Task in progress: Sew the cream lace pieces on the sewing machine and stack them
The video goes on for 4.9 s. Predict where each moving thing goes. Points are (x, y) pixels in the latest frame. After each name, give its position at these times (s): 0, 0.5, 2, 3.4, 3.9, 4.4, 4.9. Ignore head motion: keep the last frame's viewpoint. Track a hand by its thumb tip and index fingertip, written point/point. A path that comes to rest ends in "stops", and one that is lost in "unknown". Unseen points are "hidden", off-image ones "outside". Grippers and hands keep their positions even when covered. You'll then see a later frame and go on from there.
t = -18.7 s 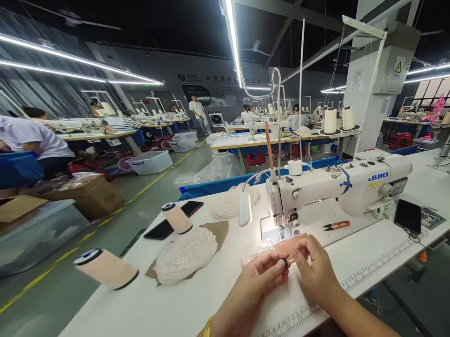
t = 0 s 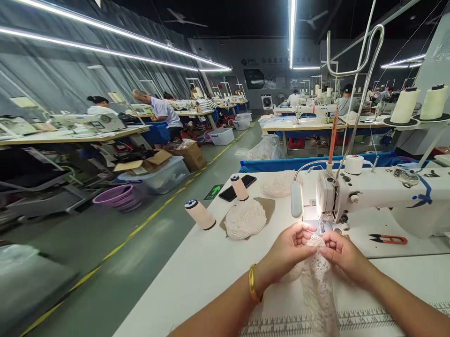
cream lace piece: (318, 279) (318, 281) (318, 279) hidden (300, 257) (322, 288) (324, 288)
left hand: (322, 250)/(316, 233) (320, 253)/(316, 233) (323, 252)/(313, 246) (297, 163)/(294, 159) (295, 229)/(298, 231) (315, 254)/(308, 250) (325, 255)/(316, 248)

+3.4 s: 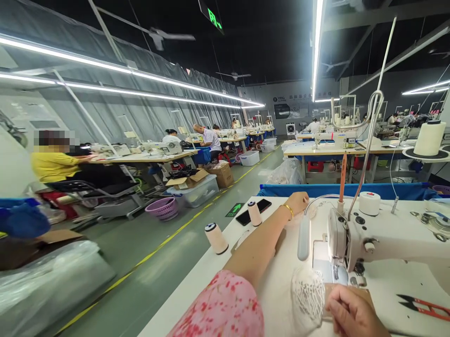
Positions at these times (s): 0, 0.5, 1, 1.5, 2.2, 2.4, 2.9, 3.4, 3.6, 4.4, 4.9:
cream lace piece: hidden (310, 307) outside outside outside outside outside outside stops
left hand: (314, 189)/(310, 185) (307, 267)/(310, 271) (329, 306)/(321, 298) (340, 312)/(329, 299) (342, 311)/(330, 305) (343, 305)/(331, 306) (340, 300)/(330, 300) (324, 295)/(326, 308) (323, 295)/(328, 306) (323, 298)/(332, 308) (322, 299)/(335, 304)

